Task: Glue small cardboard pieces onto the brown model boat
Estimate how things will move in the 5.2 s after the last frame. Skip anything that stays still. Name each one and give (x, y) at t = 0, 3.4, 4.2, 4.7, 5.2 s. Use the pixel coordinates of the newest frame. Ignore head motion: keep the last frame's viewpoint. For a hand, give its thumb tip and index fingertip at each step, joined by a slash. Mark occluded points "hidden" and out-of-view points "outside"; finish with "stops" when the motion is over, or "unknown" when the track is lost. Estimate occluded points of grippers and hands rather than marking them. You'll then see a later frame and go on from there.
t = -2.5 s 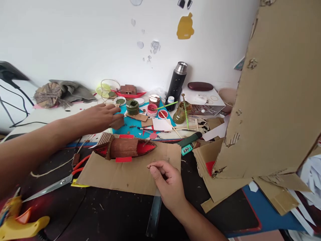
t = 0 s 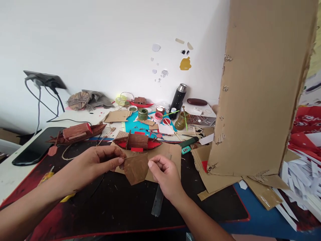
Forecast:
small brown cardboard piece: (136, 168) hidden (44, 172) (55, 174) (61, 176)
yellow hot glue gun: (54, 187) (79, 155) (93, 151) (84, 157) (82, 158)
right hand: (147, 160)/(149, 167) (86, 162)/(93, 164) (99, 151)/(101, 164) (83, 157)/(96, 171) (80, 157)/(93, 173)

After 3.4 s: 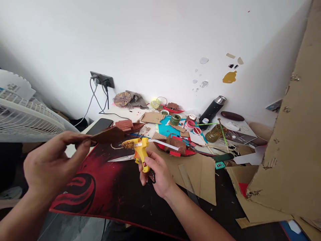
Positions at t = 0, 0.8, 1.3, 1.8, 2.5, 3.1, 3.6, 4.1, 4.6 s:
small brown cardboard piece: hidden (119, 159) (115, 161) (114, 163) (114, 164) (114, 160) (114, 158) (113, 155) (114, 153)
yellow hot glue gun: (139, 149) (148, 146) (140, 149) (140, 150) (142, 149) (144, 149) (145, 149) (146, 151) (148, 152)
right hand: (142, 155)/(140, 158) (153, 148)/(148, 160) (143, 151)/(143, 166) (141, 151)/(140, 167) (141, 150)/(142, 166) (143, 150)/(144, 167) (144, 151)/(147, 169) (144, 153)/(147, 170) (146, 155)/(148, 172)

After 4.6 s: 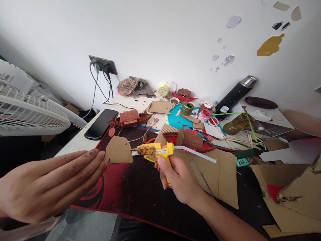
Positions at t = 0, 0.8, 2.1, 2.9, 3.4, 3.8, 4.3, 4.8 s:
small brown cardboard piece: (119, 150) (118, 148) (116, 146) (127, 162) stops
left hand: (75, 198)/(106, 171) (77, 187)/(105, 168) (81, 182)/(103, 166) (92, 202)/(111, 183) (92, 202)/(114, 183) (92, 202)/(115, 184) (91, 201)/(115, 180) (90, 203)/(114, 179)
right hand: (156, 154)/(159, 172) (156, 157)/(156, 172) (155, 157)/(157, 173) (149, 152)/(153, 167) (150, 152)/(152, 167) (151, 152)/(153, 167) (149, 154)/(151, 168) (151, 152)/(153, 167)

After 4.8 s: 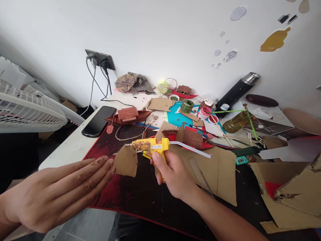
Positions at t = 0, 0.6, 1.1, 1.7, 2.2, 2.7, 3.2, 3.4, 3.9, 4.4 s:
yellow hot glue gun: (153, 148) (153, 149) (151, 151) (149, 153) (151, 152) (150, 153) (148, 155) (148, 154) (148, 155) (147, 157)
left hand: (87, 202)/(112, 178) (90, 198)/(112, 177) (91, 195)/(114, 177) (91, 192)/(115, 176) (91, 197)/(114, 176) (92, 192)/(113, 175) (91, 187)/(113, 174) (91, 188)/(113, 173) (93, 189)/(112, 173) (91, 187)/(112, 171)
right hand: (150, 150)/(152, 165) (149, 153)/(151, 168) (147, 154)/(150, 170) (145, 156)/(150, 175) (147, 154)/(151, 170) (145, 156)/(151, 174) (144, 159)/(151, 179) (145, 158)/(151, 179) (145, 160)/(151, 179) (143, 162)/(149, 179)

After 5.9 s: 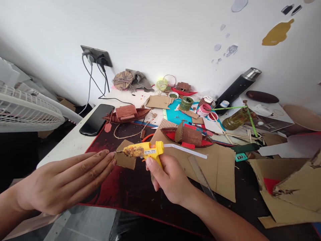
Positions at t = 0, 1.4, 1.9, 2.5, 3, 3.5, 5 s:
small brown cardboard piece: (126, 157) hidden hidden (119, 142) (160, 163) (183, 167) (225, 142)
yellow hot glue gun: (147, 153) (145, 154) (119, 166) (113, 171) stops
right hand: (143, 157)/(149, 175) (140, 162)/(144, 171) (118, 175)/(125, 163) (127, 165)/(131, 164) (158, 167)/(159, 158) (185, 167)/(181, 169) (239, 148)/(233, 149)

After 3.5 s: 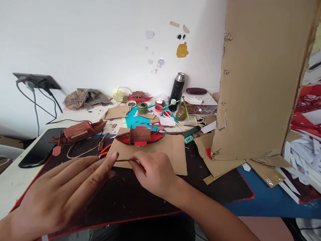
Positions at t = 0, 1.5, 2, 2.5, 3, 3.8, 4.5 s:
small brown cardboard piece: (124, 160) (163, 130) (157, 128) (150, 131) (150, 133) (149, 135) (148, 137)
brown and red model boat: (139, 137) (143, 130) (144, 131) (146, 132) stops
left hand: (94, 181)/(108, 163) (140, 124)/(141, 114) (140, 127)/(143, 115) (142, 127)/(145, 114) (144, 128)/(147, 114) stops
right hand: (130, 159)/(130, 163) (171, 131)/(172, 134) (166, 128)/(166, 131) (158, 129)/(157, 131) (157, 129)/(158, 132) (155, 132)/(157, 135) (157, 133)/(154, 135)

